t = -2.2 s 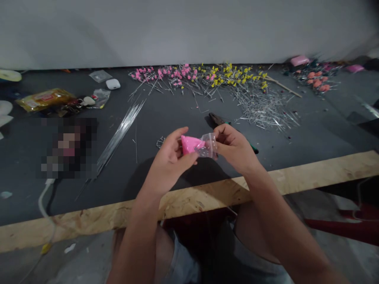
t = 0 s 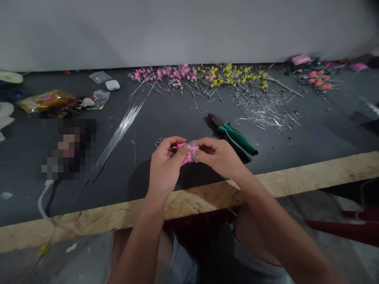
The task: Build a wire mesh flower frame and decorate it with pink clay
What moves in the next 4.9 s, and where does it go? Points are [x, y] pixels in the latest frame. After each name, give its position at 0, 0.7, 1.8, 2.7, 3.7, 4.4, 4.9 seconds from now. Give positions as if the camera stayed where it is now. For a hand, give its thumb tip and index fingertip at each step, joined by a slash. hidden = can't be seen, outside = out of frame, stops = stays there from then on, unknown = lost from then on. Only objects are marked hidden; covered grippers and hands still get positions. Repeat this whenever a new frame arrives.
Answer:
clear plastic bag of pink clay: [188, 152] [175, 144] [192, 152] [150, 115] [132, 86] stops
wire mesh flower frame: [159, 144] [159, 144] [159, 144] [159, 144] [159, 144] [187, 136] [187, 135]
pink clay lump: hidden [217, 134] [216, 141] [213, 136] [189, 143] [195, 146] [200, 148]
left hand: [188, 146]/[185, 142] [167, 138]/[163, 133] [185, 145]/[187, 148] [147, 103]/[144, 108] [191, 147]/[192, 142] [187, 150]/[192, 146] [202, 150]/[201, 143]
right hand: [192, 152]/[189, 152] [217, 131]/[217, 136] [202, 142]/[203, 146] [210, 138]/[205, 131] [202, 144]/[200, 139] [195, 168]/[193, 162] [202, 148]/[200, 147]

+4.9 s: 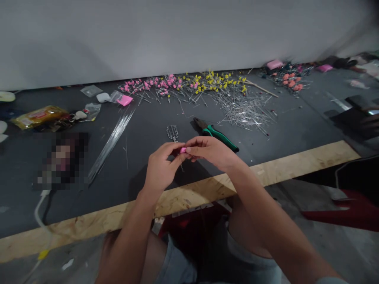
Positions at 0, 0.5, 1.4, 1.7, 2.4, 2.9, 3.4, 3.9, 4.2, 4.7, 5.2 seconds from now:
green-handled pliers: [214, 133] [212, 134] [221, 128] stops
pink clay lump: [184, 150] [178, 148] [183, 152] [180, 154] [146, 144] [170, 152] [181, 153] [181, 152] [151, 148] [167, 158] [168, 157]
left hand: [186, 152]/[185, 145] [182, 151]/[181, 145] [185, 154]/[187, 150] [181, 156]/[184, 153] [146, 146]/[150, 143] [175, 154]/[180, 147] [181, 156]/[186, 148] [177, 155]/[181, 154] [158, 147]/[160, 145] [175, 153]/[180, 146] [181, 154]/[185, 151]
right hand: [184, 150]/[183, 150] [216, 149]/[219, 139] [185, 152]/[182, 154] [181, 154]/[180, 157] [184, 142]/[186, 143] [181, 150]/[182, 148] [181, 151]/[183, 157] [182, 150]/[185, 157] [187, 141]/[188, 140] [180, 148]/[183, 151] [181, 149]/[181, 153]

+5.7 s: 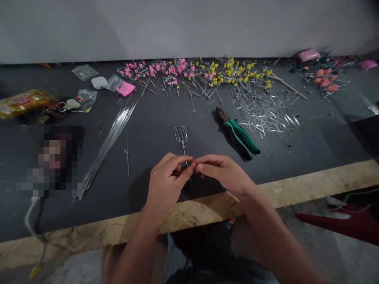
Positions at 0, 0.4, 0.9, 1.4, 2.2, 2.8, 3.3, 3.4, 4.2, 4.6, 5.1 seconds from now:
pink clay lump: [179, 167] [179, 168] [178, 169] [178, 170] [177, 169] [173, 170] [179, 176] [179, 176] [175, 173] [173, 171] [165, 165]
left hand: [191, 166]/[193, 161] [192, 167]/[198, 163] [200, 174]/[199, 165] [193, 168]/[194, 165] [194, 164]/[194, 157] [190, 161]/[190, 162] [200, 173]/[198, 176] [200, 172]/[198, 175] [191, 166]/[195, 160] [193, 166]/[194, 164] [182, 161]/[183, 152]
right hand: [196, 166]/[191, 165] [199, 165]/[191, 159] [198, 169]/[198, 168] [198, 168]/[195, 167] [198, 168]/[191, 157] [196, 175]/[187, 154] [198, 168]/[196, 168] [198, 167]/[196, 167] [199, 167]/[191, 161] [194, 167]/[193, 165] [195, 154]/[194, 158]

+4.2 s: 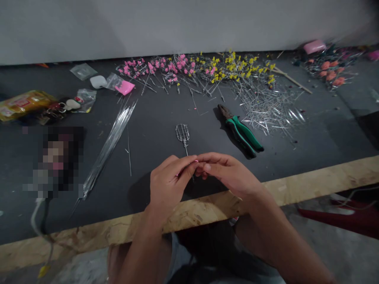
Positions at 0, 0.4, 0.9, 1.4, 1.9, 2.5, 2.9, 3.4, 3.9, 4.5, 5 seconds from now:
pink clay lump: [178, 172] [175, 171] [167, 164] hidden hidden hidden hidden [171, 163] [173, 154] [185, 150] [194, 145]
small pink clay disc: [196, 161] [199, 164] [196, 155] [184, 141] stops
left hand: [194, 165]/[198, 159] [196, 165]/[197, 163] [184, 160]/[185, 151] [185, 172]/[190, 159] [185, 173]/[189, 160] [185, 173]/[189, 160] [186, 173]/[189, 160] [181, 166]/[181, 144] [179, 154]/[182, 150] [186, 157]/[188, 151] [195, 152]/[202, 147]
right hand: [202, 166]/[194, 160] [197, 166]/[196, 164] [198, 153]/[196, 157] [183, 139]/[188, 144] [183, 140]/[188, 144] [184, 142]/[189, 143] [182, 143]/[189, 143] [182, 140]/[188, 142] [181, 155]/[180, 155] [186, 151]/[186, 148] [196, 147]/[196, 150]

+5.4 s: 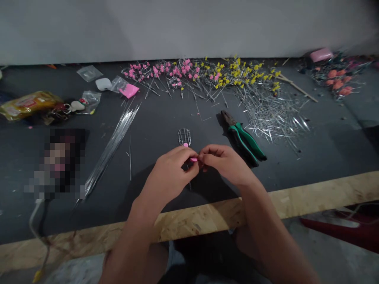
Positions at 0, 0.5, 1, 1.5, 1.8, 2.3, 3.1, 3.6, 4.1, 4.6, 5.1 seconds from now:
pink clay lump: [194, 159] [159, 154] [152, 151] [151, 147] stops
tiny pink clay piece: hidden [199, 152] [199, 154] [198, 156] [194, 161] [195, 159] [196, 157] [197, 161] [199, 165] hidden hidden
left hand: [195, 162]/[198, 162] [164, 153]/[163, 153] [154, 152]/[157, 147] [154, 148]/[153, 140] [190, 166]/[193, 156] [191, 163]/[195, 160] [185, 156]/[186, 152] [197, 166]/[198, 164] [198, 166]/[202, 169] [181, 161]/[202, 153] [157, 155]/[201, 152]
right hand: [200, 158]/[201, 163] [198, 155]/[199, 156] [196, 155]/[200, 161] [197, 155]/[196, 159] [194, 162]/[194, 162] [197, 157]/[196, 164] [196, 156]/[196, 161] [195, 161]/[190, 170] [196, 170]/[195, 172] [182, 185]/[184, 186] [181, 184]/[196, 182]

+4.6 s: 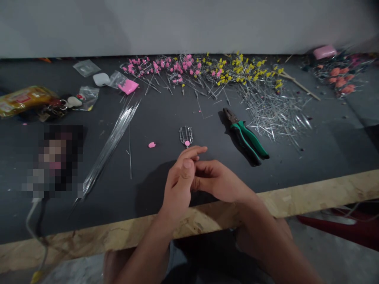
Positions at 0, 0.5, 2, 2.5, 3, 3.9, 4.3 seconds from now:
left hand: [184, 159]/[204, 151] [159, 153]/[204, 150] [144, 170]/[191, 163] [148, 168]/[198, 162] [151, 156]/[184, 153] [155, 157]/[194, 157] [152, 156]/[191, 156]
right hand: [185, 184]/[186, 185] [184, 183]/[199, 181] [182, 201]/[191, 191] [185, 201]/[199, 186] [179, 195]/[181, 185] [184, 187]/[197, 183] [186, 188]/[191, 185]

